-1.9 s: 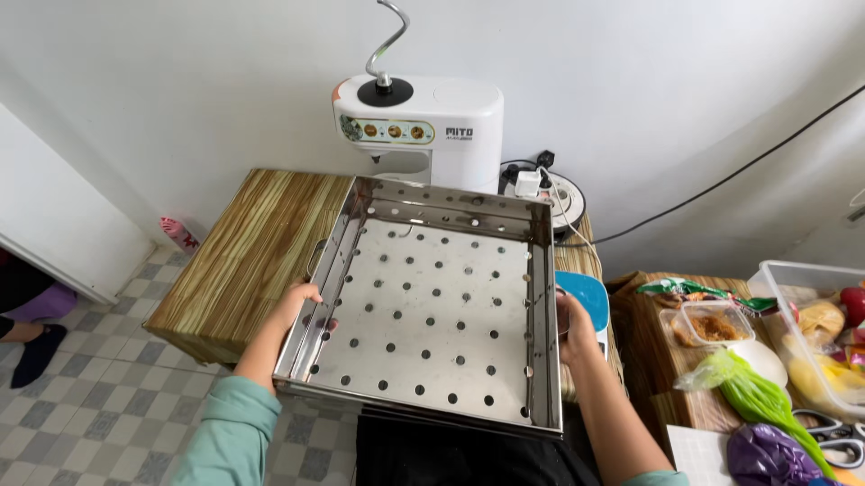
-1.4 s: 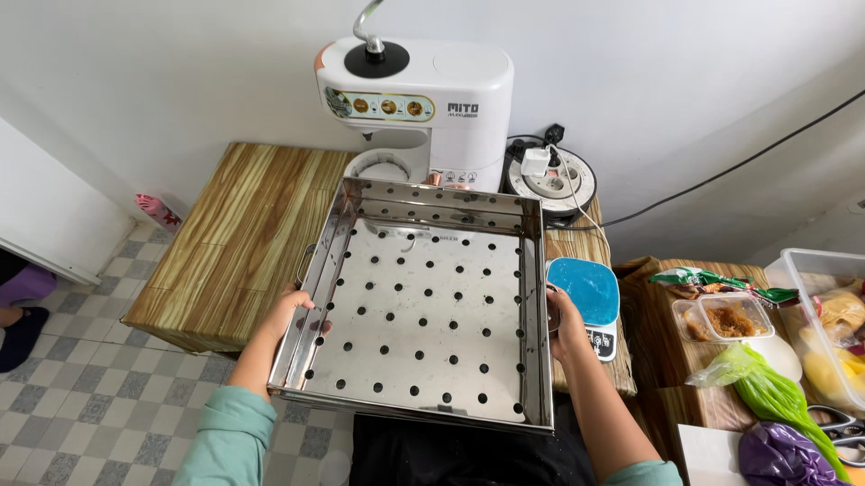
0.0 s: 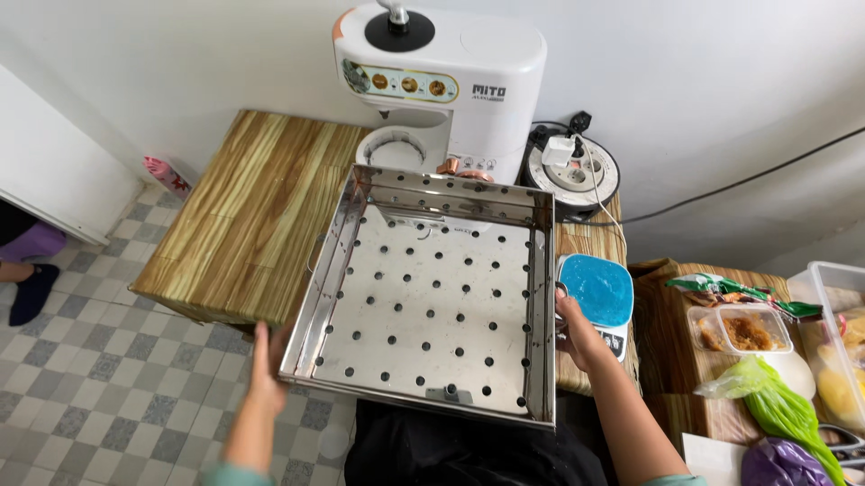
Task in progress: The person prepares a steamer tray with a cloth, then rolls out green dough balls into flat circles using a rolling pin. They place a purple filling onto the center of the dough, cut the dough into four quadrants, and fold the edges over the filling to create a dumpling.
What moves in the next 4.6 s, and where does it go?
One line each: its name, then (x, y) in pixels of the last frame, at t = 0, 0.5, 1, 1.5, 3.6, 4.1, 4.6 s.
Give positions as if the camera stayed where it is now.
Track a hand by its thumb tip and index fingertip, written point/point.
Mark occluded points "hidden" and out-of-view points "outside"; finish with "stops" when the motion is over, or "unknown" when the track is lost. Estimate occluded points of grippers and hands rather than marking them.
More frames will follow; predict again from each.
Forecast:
perforated steel steamer tray: (427, 300) (420, 303) (387, 296) (381, 302) hidden hidden (538, 350)
steel tray covered with checked cloth: hidden hidden hidden hidden (234, 256) (235, 221) (216, 210)
left hand: (257, 323)/(292, 317) (271, 385)/(304, 371) (239, 373)/(272, 370) (321, 396)/(331, 383) (179, 330)/(186, 343) (176, 281)/(180, 299) (179, 276)/(197, 300)
right hand: (559, 293)/(547, 301) (548, 293)/(542, 288) (515, 289)/(524, 286) (493, 292)/(508, 274) unknown

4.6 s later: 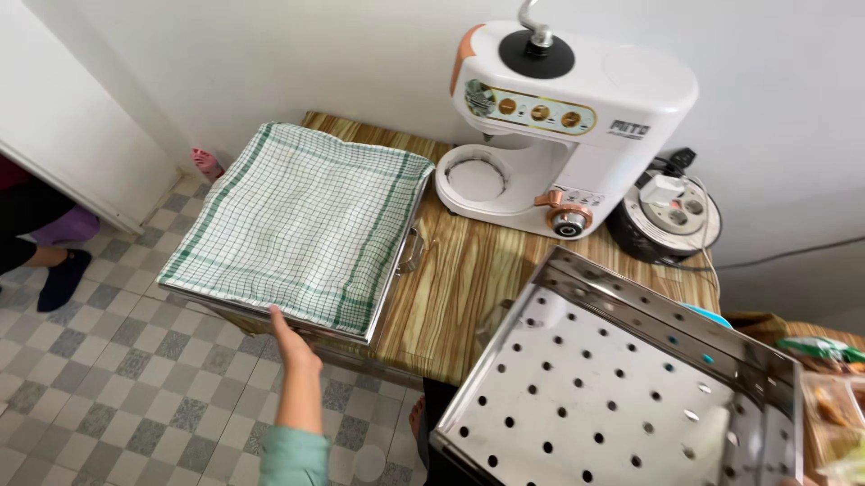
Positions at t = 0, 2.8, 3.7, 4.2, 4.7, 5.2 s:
perforated steel steamer tray: (615, 398) (661, 339) stops
left hand: (266, 301)/(271, 322) (672, 481)/(668, 433) outside outside outside outside
right hand: (835, 465)/(833, 470) outside outside outside outside outside

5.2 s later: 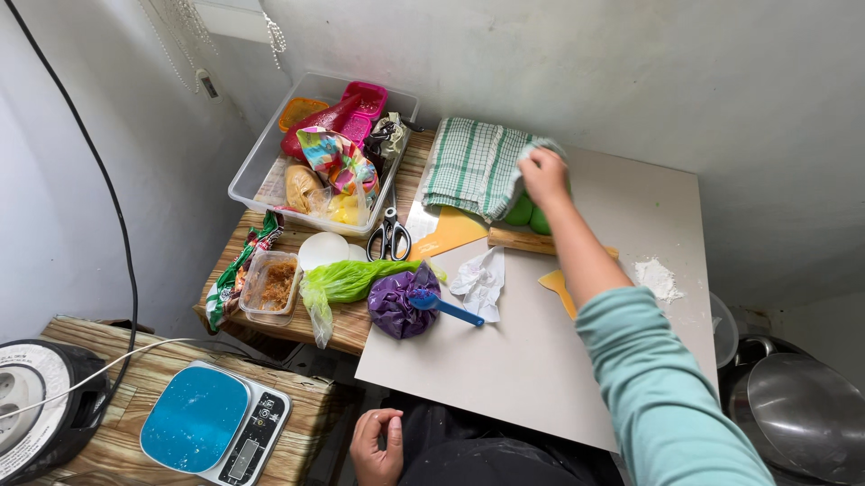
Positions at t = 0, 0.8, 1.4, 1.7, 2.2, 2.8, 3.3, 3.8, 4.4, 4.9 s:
folded green checked towel: (487, 167) (468, 168) stops
green dough ball: hidden (548, 184) (569, 180) (584, 216) (543, 350) (546, 350) (538, 352) stops
yellow scraper with handle: (560, 289) (560, 289) (560, 289) (560, 289) (560, 289) (560, 289) (538, 281) (526, 265) (499, 259) (499, 259)
wooden rolling pin: (547, 244) (547, 244) (547, 244) (547, 244) (547, 244) (547, 244) (547, 244) (547, 244) (555, 245) (585, 302)
left hand: (392, 418)/(402, 417) (413, 407)/(420, 409) (405, 400)/(411, 403) (408, 398)/(416, 398) (483, 387)/(485, 372) (544, 345)/(539, 313) (521, 362)/(513, 327) (515, 378)/(508, 339) (513, 373)/(506, 337) (498, 363)/(489, 335)
right hand: (522, 161)/(527, 174) (536, 198)/(545, 166) (566, 175)/(572, 167) (590, 210)/(585, 200) (550, 384)/(541, 320) (580, 343)/(589, 315) (555, 301)/(543, 301) (534, 275)/(528, 263) (538, 248)/(546, 216) (583, 317)/(590, 292)

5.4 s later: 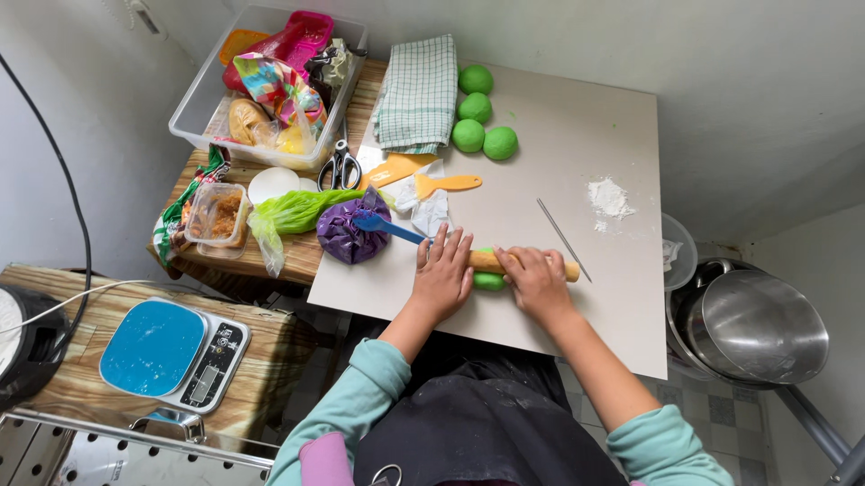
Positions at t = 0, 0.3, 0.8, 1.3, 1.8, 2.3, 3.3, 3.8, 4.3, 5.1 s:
wooden rolling pin: (503, 265) (503, 294) (498, 252) (494, 296) (504, 298) (462, 278) (507, 270) (495, 261) (457, 285) (524, 267)
thin metal skewer: (564, 239) (564, 239) (564, 239) (564, 239) (564, 239) (550, 209) stops
left hand: (471, 272)/(469, 238) (459, 322)/(471, 277) (485, 252)/(474, 213) (456, 315)/(469, 285) (457, 305)/(457, 292) (443, 323)/(431, 307) (517, 346)/(516, 313) (503, 347)/(521, 319) (464, 335)/(455, 310) (560, 375)/(554, 372)
right hand: (502, 277)/(496, 251) (496, 338)/(498, 301) (490, 254)/(500, 224) (509, 315)/(514, 283) (551, 297)/(561, 277) (551, 214)/(554, 197) (527, 241)/(525, 221) (488, 242)/(498, 207) (429, 227)/(447, 207) (517, 283)/(535, 253)

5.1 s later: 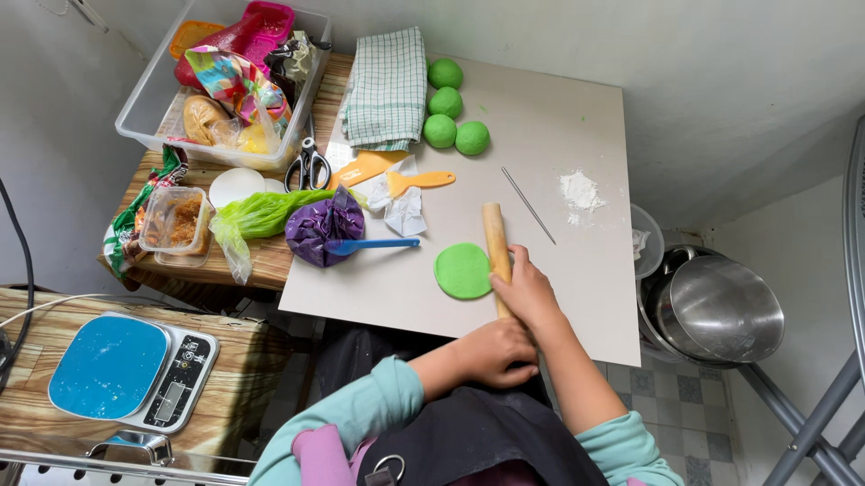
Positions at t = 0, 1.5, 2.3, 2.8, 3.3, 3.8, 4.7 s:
wooden rolling pin: (500, 265) (520, 286) (522, 289) (518, 290) (518, 292) (519, 290) (479, 269)
blue plastic spoon: (373, 244) (372, 238) (362, 227) (362, 215) (360, 213) (378, 198) (376, 216)
left hand: (540, 371)/(533, 369) (381, 243)/(390, 239) (386, 240)/(392, 224) (382, 224)/(390, 226) (380, 221)/(386, 221) (402, 208)/(406, 202) (436, 281)/(451, 240)
right hand: (494, 280)/(510, 249) (524, 297)/(526, 265) (525, 299)/(525, 268) (522, 300)/(523, 269) (520, 300)/(522, 269) (522, 300)/(522, 268) (478, 283)/(473, 246)

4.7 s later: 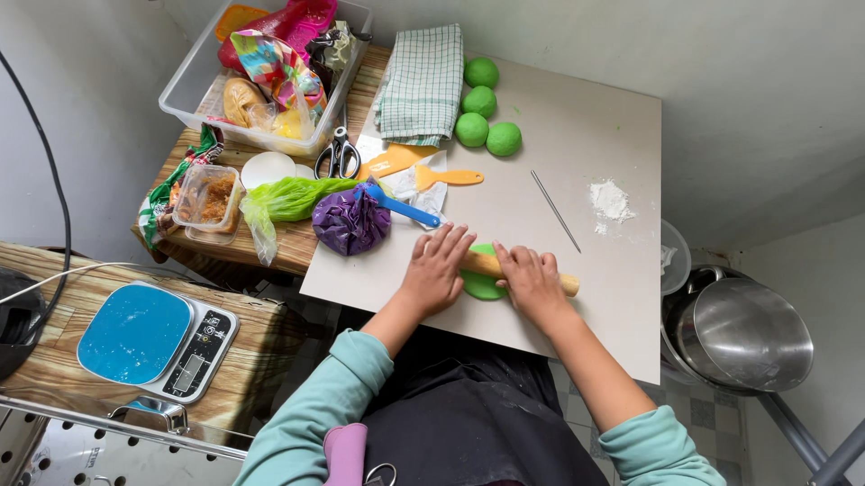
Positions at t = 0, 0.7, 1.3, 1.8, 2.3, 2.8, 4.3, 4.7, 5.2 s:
green dough ball: (484, 274) (484, 274) (484, 274) (484, 274) (484, 274) (484, 274) (484, 274) (486, 264) (530, 233)
wooden rolling pin: (500, 269) (502, 259) (503, 291) (475, 244) (504, 261) (531, 276) (539, 217) stops
left hand: (456, 277)/(475, 237) (470, 264)/(476, 221) (460, 321)/(470, 274) (438, 262)/(427, 217) (436, 267)/(428, 222) (437, 271)/(433, 225) (495, 251)/(493, 243) (504, 229)/(507, 225) (512, 222)/(525, 214)
right hand: (497, 283)/(495, 246) (496, 255)/(506, 229) (501, 316)/(499, 280) (463, 272)/(471, 236) (493, 254)/(514, 227) (513, 270)/(532, 240) (498, 267)/(500, 253) (503, 252)/(506, 249) (541, 260)/(546, 250)

